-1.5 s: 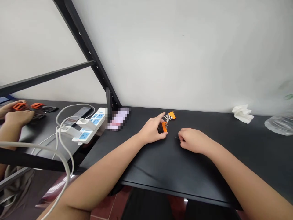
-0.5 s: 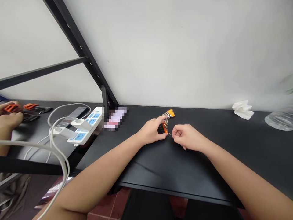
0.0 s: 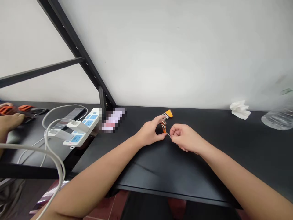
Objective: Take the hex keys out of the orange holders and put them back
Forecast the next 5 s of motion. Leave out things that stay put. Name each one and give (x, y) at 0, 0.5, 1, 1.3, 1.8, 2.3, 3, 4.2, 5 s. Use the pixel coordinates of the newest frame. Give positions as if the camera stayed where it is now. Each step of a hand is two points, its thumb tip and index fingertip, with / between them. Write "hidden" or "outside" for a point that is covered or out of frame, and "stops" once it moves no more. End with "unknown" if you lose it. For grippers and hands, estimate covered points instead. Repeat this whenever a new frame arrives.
orange hex key holder: (164, 128) (164, 127) (163, 127) (162, 127) (170, 126) (194, 119) stops
orange hex key holder: (169, 114) (169, 114) (169, 114) (169, 114) (169, 114) (169, 114) (168, 125) (166, 131) (167, 133)
bunch of silver hex keys: (164, 116) (164, 116) hidden hidden hidden (165, 117) (171, 124) (171, 129) (171, 132)
left hand: (164, 134)/(166, 116) (167, 136)/(164, 115) (166, 134)/(164, 114) (163, 134)/(166, 115) (166, 135)/(168, 120) (173, 122)/(165, 109) (169, 132)/(169, 123) (168, 137)/(168, 129) (167, 139)/(165, 133)
right hand: (174, 140)/(172, 137) (165, 135)/(167, 139) (165, 132)/(165, 134) (163, 132)/(167, 133) (173, 127)/(171, 127) (195, 117)/(195, 119) (172, 123)/(173, 130) (167, 135)/(171, 140) (170, 132)/(177, 141)

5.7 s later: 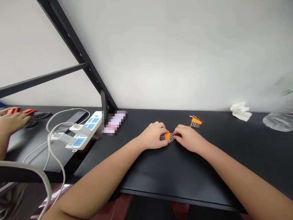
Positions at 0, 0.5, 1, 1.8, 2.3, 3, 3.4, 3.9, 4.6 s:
bunch of silver hex keys: (172, 137) (172, 137) (171, 137) (175, 136) (182, 133) stops
bunch of thin silver hex keys: hidden hidden hidden (167, 141) (165, 140) (167, 140) (172, 138) stops
left hand: (170, 141)/(169, 135) (171, 142)/(169, 137) (169, 143)/(169, 137) (169, 143)/(167, 137) (167, 142)/(167, 135) (166, 142)/(163, 138) (167, 141)/(165, 135) stops
right hand: (175, 136)/(175, 138) (175, 135)/(174, 136) (173, 139)/(174, 138) (182, 138)/(183, 138) (188, 132)/(187, 131) (171, 142)/(171, 142) (180, 142)/(182, 142) (178, 137)/(178, 141) (180, 140)/(180, 141)

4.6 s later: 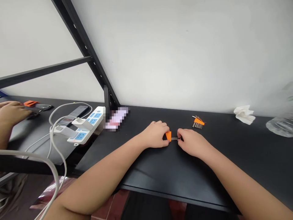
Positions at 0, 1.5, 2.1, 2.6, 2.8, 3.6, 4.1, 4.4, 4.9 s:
bunch of thin silver hex keys: (175, 139) (183, 139) hidden hidden hidden hidden hidden hidden hidden
large silver hex key: hidden hidden hidden hidden hidden (183, 125) (177, 127) (177, 128) hidden
left hand: (169, 142)/(168, 135) (172, 142)/(167, 135) (171, 142)/(167, 135) (171, 142)/(167, 135) (170, 141)/(169, 133) (167, 138)/(168, 130) (169, 138)/(168, 131) (168, 138)/(169, 130) (173, 139)/(177, 131)
right hand: (182, 140)/(182, 141) (190, 138)/(189, 140) (195, 136)/(194, 134) (197, 132)/(194, 132) (202, 132)/(200, 134) (192, 129)/(189, 129) (187, 126)/(183, 129) (187, 127)/(181, 130) (178, 131)/(175, 128)

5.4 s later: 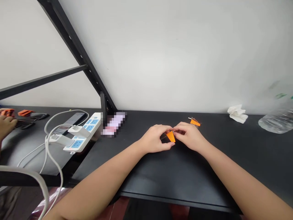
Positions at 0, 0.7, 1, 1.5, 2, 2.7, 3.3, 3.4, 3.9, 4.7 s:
orange hex key holder: (171, 136) (171, 135) (171, 136) (164, 135) (163, 132) (165, 135) (168, 136) (168, 137) (170, 135) (163, 128)
silver hex key: hidden hidden hidden (185, 134) (186, 129) (171, 132) (172, 133) hidden hidden hidden
left hand: (173, 144)/(173, 132) (171, 141)/(174, 132) (173, 144)/(172, 140) (166, 140)/(166, 136) (165, 139)/(166, 133) (168, 142)/(164, 138) (170, 143)/(167, 139) (170, 143)/(167, 139) (174, 144)/(173, 137) (166, 135)/(163, 130)
right hand: (175, 133)/(171, 134) (176, 134)/(171, 135) (175, 133)/(171, 134) (194, 133)/(195, 136) (193, 134)/(192, 134) (178, 134)/(171, 134) (174, 134)/(173, 136) (174, 134)/(174, 136) (174, 133)/(171, 133) (195, 138)/(195, 139)

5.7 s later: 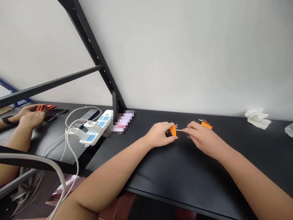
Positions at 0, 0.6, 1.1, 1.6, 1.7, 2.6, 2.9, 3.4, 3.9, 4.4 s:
silver hex key: hidden hidden hidden (195, 137) (195, 138) (181, 129) (180, 132) hidden hidden hidden
thin silver hex key: hidden hidden hidden hidden hidden hidden hidden (195, 136) (193, 133) (180, 132)
left hand: (178, 138)/(172, 133) (178, 139)/(175, 133) (174, 134)/(172, 125) (174, 135)/(172, 126) (175, 135)/(172, 126) (177, 137)/(175, 127) (179, 140)/(177, 130) (174, 135)/(174, 124) (174, 134)/(175, 124) (177, 136)/(177, 125)
right hand: (190, 133)/(182, 132) (186, 134)/(186, 136) (201, 139)/(202, 141) (204, 143)/(203, 143) (204, 143)/(203, 143) (187, 131)/(184, 132) (186, 133)/(182, 135) (200, 134)/(202, 137) (200, 138)/(202, 139) (186, 135)/(184, 137)

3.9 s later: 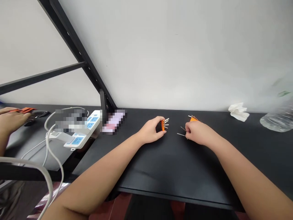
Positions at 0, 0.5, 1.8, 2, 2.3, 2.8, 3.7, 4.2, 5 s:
thin silver hex key: (183, 128) (170, 128) hidden hidden hidden hidden hidden hidden hidden
thin silver hex key: (181, 134) (181, 134) (181, 134) (181, 134) (181, 134) (174, 129) (170, 130) hidden hidden
small silver hex key: hidden hidden hidden hidden (181, 135) hidden hidden (181, 134) (170, 129)
left hand: (165, 131)/(166, 120) (167, 132)/(168, 121) (168, 134)/(168, 123) (166, 133)/(166, 121) (166, 135)/(166, 124) (167, 134)/(166, 123) (168, 134)/(169, 126) (166, 132)/(165, 121) (167, 133)/(166, 122)
right hand: (190, 133)/(191, 133) (176, 131)/(174, 133) (177, 128)/(178, 130) (186, 133)/(186, 134) (189, 135)/(188, 137) (181, 132)/(181, 134) (173, 132)/(171, 131) (188, 137)/(188, 138) (175, 132)/(175, 134)

